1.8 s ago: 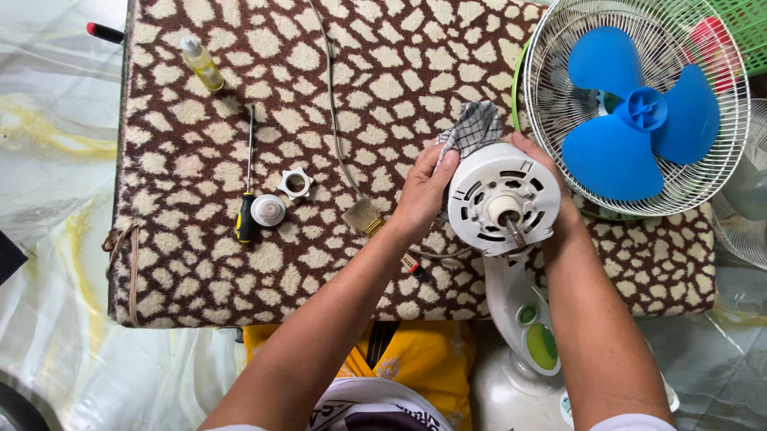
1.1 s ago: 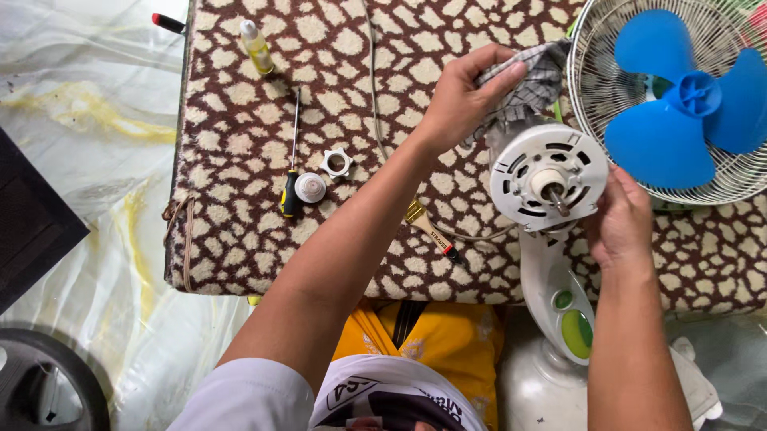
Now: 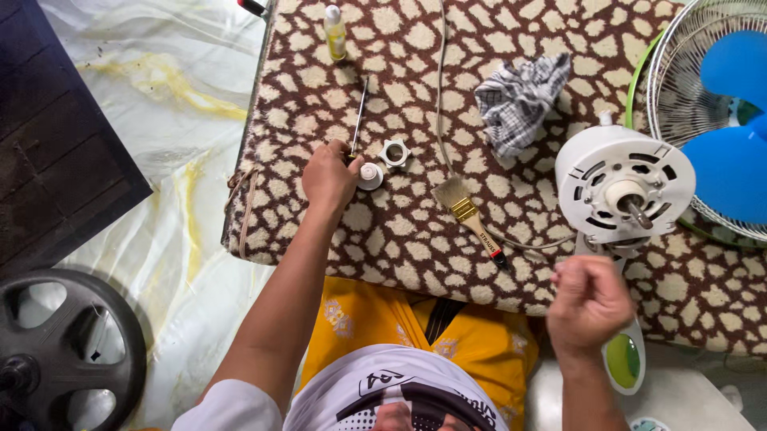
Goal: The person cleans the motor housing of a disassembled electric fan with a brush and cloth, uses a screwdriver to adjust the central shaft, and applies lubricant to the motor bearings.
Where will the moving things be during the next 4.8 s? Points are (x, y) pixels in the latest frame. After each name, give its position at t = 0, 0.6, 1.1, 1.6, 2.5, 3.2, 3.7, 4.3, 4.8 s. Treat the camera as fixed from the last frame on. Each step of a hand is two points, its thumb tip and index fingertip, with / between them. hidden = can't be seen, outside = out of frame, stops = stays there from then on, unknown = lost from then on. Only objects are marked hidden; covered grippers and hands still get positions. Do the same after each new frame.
screwdriver with black and yellow handle: (355, 138) (518, 238) outside outside (766, 260) outside outside (681, 94) (674, 91)
left hand: (364, 159)/(346, 155) (515, 239)/(511, 235) (579, 193)/(571, 116) (579, 190)/(575, 116) (573, 191)/(565, 124) (565, 180)/(568, 131) (562, 125)/(568, 111) (594, 121)/(596, 115) (575, 116)/(583, 132)
right hand: (572, 259)/(564, 270) (501, 288)/(538, 267) outside outside outside outside outside (707, 140)/(722, 122) (704, 129)/(723, 111)

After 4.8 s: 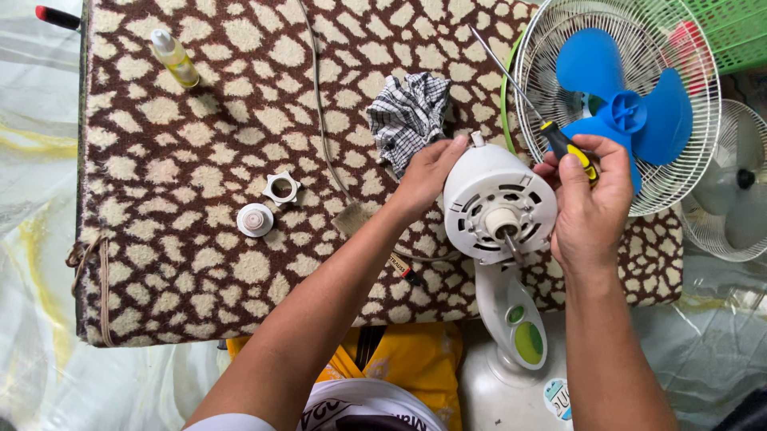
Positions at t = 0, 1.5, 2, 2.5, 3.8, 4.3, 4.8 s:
screwdriver with black and yellow handle: (542, 121) (613, 353) (608, 371) (597, 357) (574, 364) (591, 400) (586, 393)
left hand: (461, 139)/(471, 149) (474, 225)/(456, 162) (492, 234)/(436, 160) (507, 236)/(450, 165) (504, 235)/(458, 165) stops
right hand: (570, 155)/(583, 137) (626, 376)/(646, 372) (603, 388)/(639, 390) (600, 383)/(633, 382) (548, 404)/(600, 398) outside/(583, 430) (576, 426)/(585, 416)

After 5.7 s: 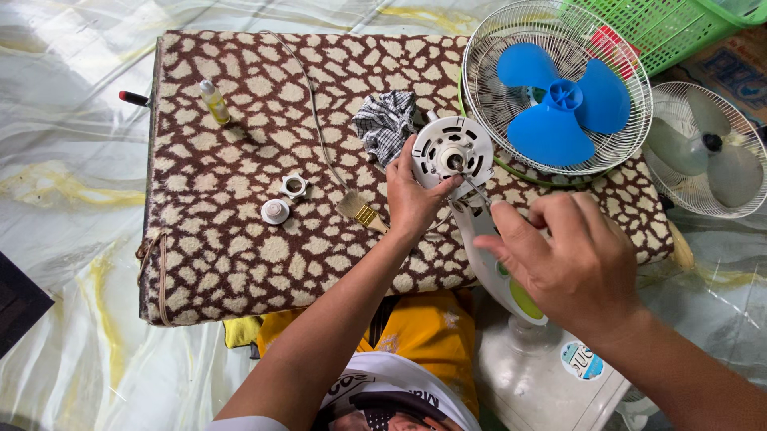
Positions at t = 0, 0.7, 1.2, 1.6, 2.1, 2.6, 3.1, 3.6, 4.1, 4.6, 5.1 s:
screwdriver with black and yellow handle: (491, 204) (507, 209) (521, 208) (512, 198) (524, 200) (550, 169) (523, 163) (523, 161) (522, 164) (522, 152) (503, 159)
left hand: (461, 182)/(413, 136) (447, 182)/(417, 135) (438, 178)/(422, 132) (432, 173)/(415, 131) (436, 177)/(416, 133) (437, 171)/(419, 134) (439, 151)/(430, 121) (439, 154)/(431, 125) (439, 155)/(432, 125) (437, 154)/(432, 126) (444, 156)/(438, 126)
right hand: (482, 238)/(496, 200) (498, 240)/(533, 216) (516, 229)/(530, 195) (512, 224)/(524, 201) (516, 218)/(543, 202) (554, 193)/(588, 177) (520, 195)/(537, 168) (528, 188)/(543, 161) (511, 185)/(538, 174) (517, 179)/(541, 158) (504, 182)/(522, 164)

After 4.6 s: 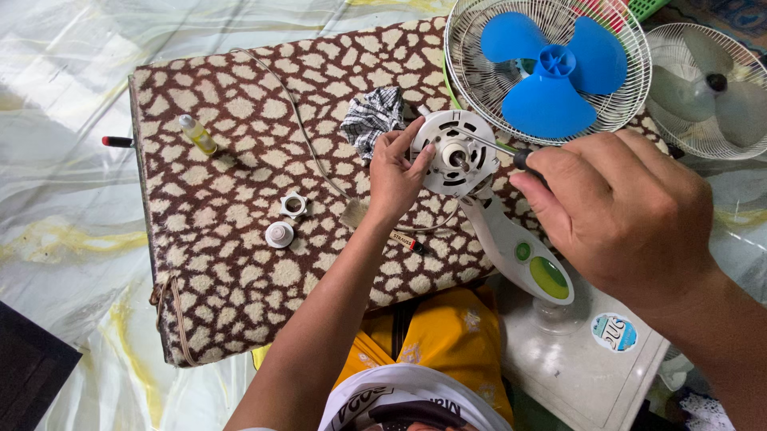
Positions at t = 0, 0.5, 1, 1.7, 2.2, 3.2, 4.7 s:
screwdriver with black and yellow handle: (516, 153) (498, 161) (499, 163) (491, 171) (473, 158) (486, 203) (485, 205)
left hand: (432, 150)/(422, 121) (439, 151)/(428, 120) (438, 151)/(427, 121) (439, 147)/(426, 124) (438, 149)/(424, 126) (433, 177)/(413, 136) (432, 178)/(412, 137)
right hand: (516, 182)/(538, 158) (502, 185)/(519, 165) (500, 189)/(521, 169) (497, 197)/(515, 181) (474, 202)/(494, 158) (506, 226)/(514, 207) (493, 237)/(515, 209)

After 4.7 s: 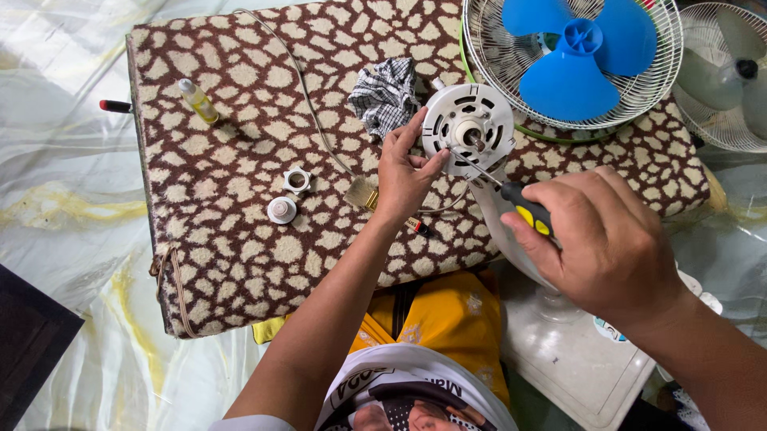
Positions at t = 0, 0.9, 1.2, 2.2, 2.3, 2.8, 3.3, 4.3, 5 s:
black and white checkered cloth: (383, 96) (383, 96) (383, 96) (375, 83) (381, 73) (466, 23) (486, 84) (490, 204) (522, 220)
screwdriver with black and yellow handle: (503, 187) (464, 200) (336, 199) (224, 200) stops
left hand: (444, 155)/(425, 109) (394, 166)/(415, 165) (336, 193)/(346, 191) (373, 137)/(367, 85) (373, 114)/(368, 82) (377, 93)/(389, 93) (400, 118)/(434, 124) (402, 192)/(417, 188) (423, 191)/(441, 191)
right hand: (510, 222)/(537, 194) (480, 243)/(499, 236) (353, 244)/(363, 220) (467, 62)/(464, 63) (449, 59)/(447, 59) (491, 67)/(476, 55) (492, 110)/(480, 107) (463, 236)/(455, 229) (511, 237)/(525, 220)

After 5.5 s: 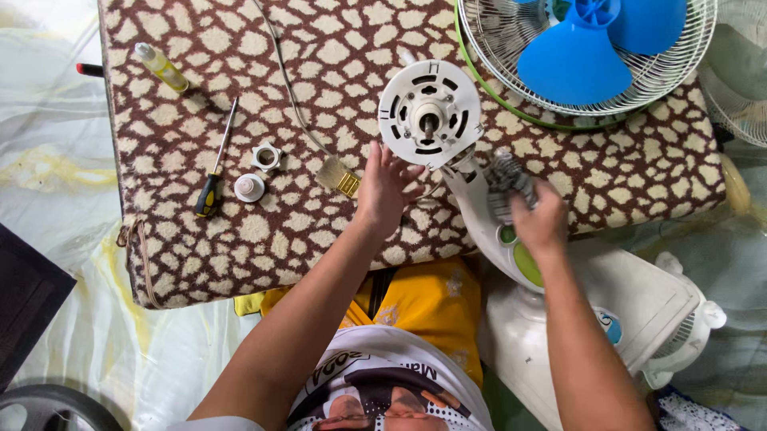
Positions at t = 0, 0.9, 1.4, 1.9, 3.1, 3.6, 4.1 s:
black and white checkered cloth: (508, 186) (404, 63) (387, 71) (398, 75) (389, 181) (389, 215) (307, 209)
left hand: (372, 143)/(395, 143) (395, 61)/(387, 30) (373, 88)/(384, 104) (375, 94)/(384, 91) (405, 197)/(402, 178) (355, 206)/(385, 195) (282, 218)/(330, 207)
right hand: (515, 190)/(515, 181) (401, 52)/(399, 44) (426, 24)/(412, 38) (430, 42)/(413, 40) (476, 106)/(468, 103) (377, 247)/(390, 212) (307, 236)/(311, 203)

